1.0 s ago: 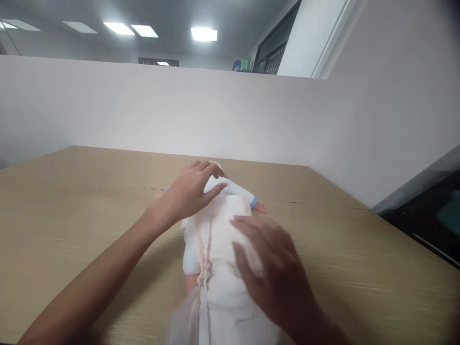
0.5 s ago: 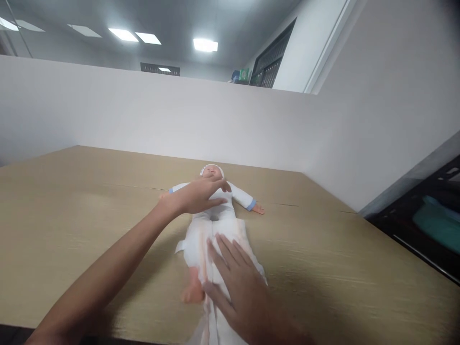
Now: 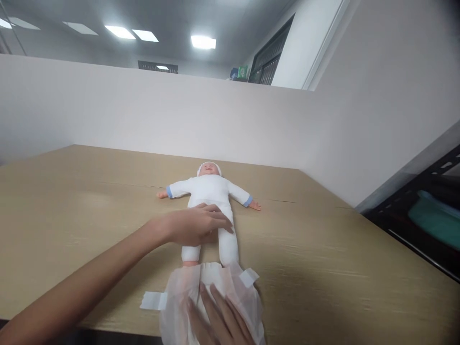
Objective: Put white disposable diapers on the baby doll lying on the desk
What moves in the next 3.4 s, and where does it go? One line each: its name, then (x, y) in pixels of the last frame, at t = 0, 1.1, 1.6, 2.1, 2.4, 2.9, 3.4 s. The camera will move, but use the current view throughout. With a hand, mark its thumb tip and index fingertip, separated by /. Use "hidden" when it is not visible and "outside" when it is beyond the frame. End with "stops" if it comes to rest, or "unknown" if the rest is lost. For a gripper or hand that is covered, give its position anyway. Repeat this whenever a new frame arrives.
white disposable diaper: (212, 316) (213, 310) (212, 317) (213, 303) (213, 298) (210, 276) (209, 259)
baby doll in white outfit: (209, 201) (209, 201) (212, 199) (217, 197) (216, 193) (216, 190) (212, 184)
left hand: (207, 232)/(235, 234) (203, 273)/(236, 267) (232, 265)/(242, 267) (241, 244)/(260, 244) (244, 239)/(263, 237) (241, 234)/(263, 228) (227, 201)/(240, 191)
right hand: (196, 326)/(190, 302) (205, 310)/(193, 303) (198, 313)/(190, 307) unknown

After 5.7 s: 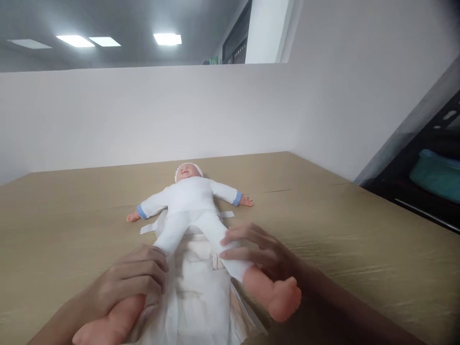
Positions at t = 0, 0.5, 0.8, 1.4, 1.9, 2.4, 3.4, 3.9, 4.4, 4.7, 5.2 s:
white disposable diaper: (199, 278) (199, 278) (199, 278) (199, 278) (196, 279) (196, 280) (186, 236) (187, 236) (193, 235) stops
baby doll in white outfit: (191, 204) (189, 208) (189, 208) (188, 209) (187, 211) (188, 209) (182, 226) (187, 223) stops
left hand: (157, 307)/(160, 306) (149, 296)/(159, 303) (152, 297)/(158, 306) (158, 309)/(161, 311) (157, 314)/(161, 313) (160, 306)/(162, 309) outside outside (167, 224)/(163, 220) (162, 218)/(162, 221) (165, 209)/(166, 210)

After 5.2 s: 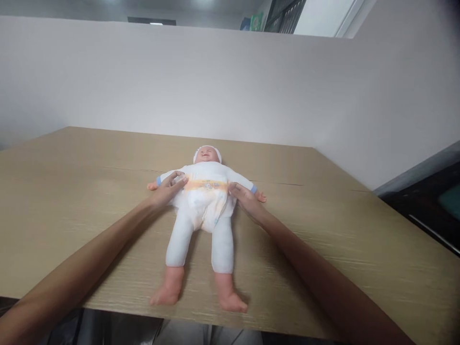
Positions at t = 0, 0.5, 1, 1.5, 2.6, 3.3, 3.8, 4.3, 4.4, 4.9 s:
left hand: (188, 178)/(187, 179) (188, 183)/(184, 170) (188, 186)/(193, 191) (188, 185)/(194, 183) (229, 205)/(233, 207) (228, 204)/(232, 200) (228, 206)/(238, 173) (224, 193)/(229, 161) (223, 194)/(230, 163) (217, 186)/(231, 168)
right hand: (229, 185)/(228, 190) (226, 181)/(224, 181) (228, 187)/(224, 186) (228, 186)/(228, 189) (234, 209)/(245, 215) (245, 197)/(251, 205) (233, 183)/(238, 193) (215, 180)/(223, 190) (212, 182)/(220, 191) (228, 184)/(225, 189)

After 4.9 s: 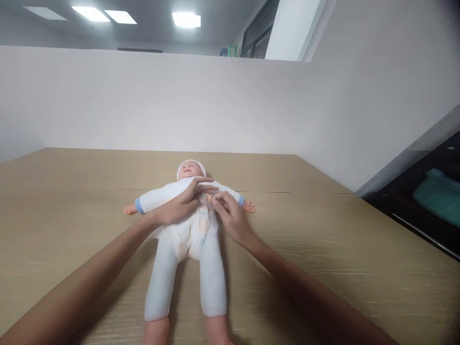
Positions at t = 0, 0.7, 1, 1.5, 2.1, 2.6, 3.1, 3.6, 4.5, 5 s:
left hand: (201, 202)/(215, 182) (160, 217)/(167, 200) (155, 220)/(152, 218) (156, 219)/(146, 228) (153, 209)/(151, 206) (153, 209)/(152, 204) (150, 207)/(150, 201) (152, 207)/(150, 200) (163, 202)/(163, 195) (172, 202)/(169, 193)
right hand: (213, 199)/(210, 204) (210, 217)/(196, 205) (210, 217)/(196, 204) (154, 232)/(154, 234) (161, 205)/(168, 195) (156, 210)/(167, 206) (168, 196)/(162, 194) (164, 216)/(167, 225) (177, 220)/(173, 197) (176, 221)/(173, 195)

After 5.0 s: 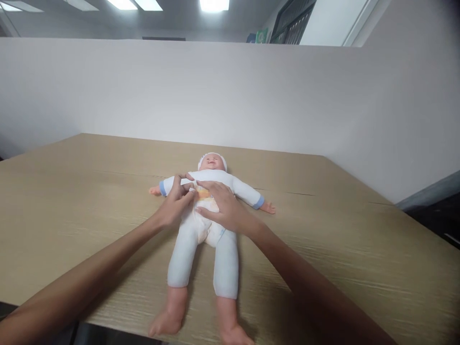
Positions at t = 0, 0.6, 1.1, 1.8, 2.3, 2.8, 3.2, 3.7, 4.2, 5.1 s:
left hand: (195, 190)/(191, 181) (202, 192)/(197, 184) (202, 194)/(199, 187) (194, 214)/(200, 213) (193, 241)/(187, 239) (195, 231)/(190, 236) (196, 232)/(192, 232) (195, 229)/(185, 220) (195, 230)/(190, 226) (196, 230)/(187, 232)
right hand: (197, 208)/(196, 184) (199, 206)/(195, 186) (199, 205)/(195, 186) (212, 221)/(206, 212) (226, 256)/(221, 248) (217, 234)/(215, 235) (217, 236)/(217, 233) (220, 228)/(230, 227) (217, 233)/(224, 237) (217, 233)/(226, 237)

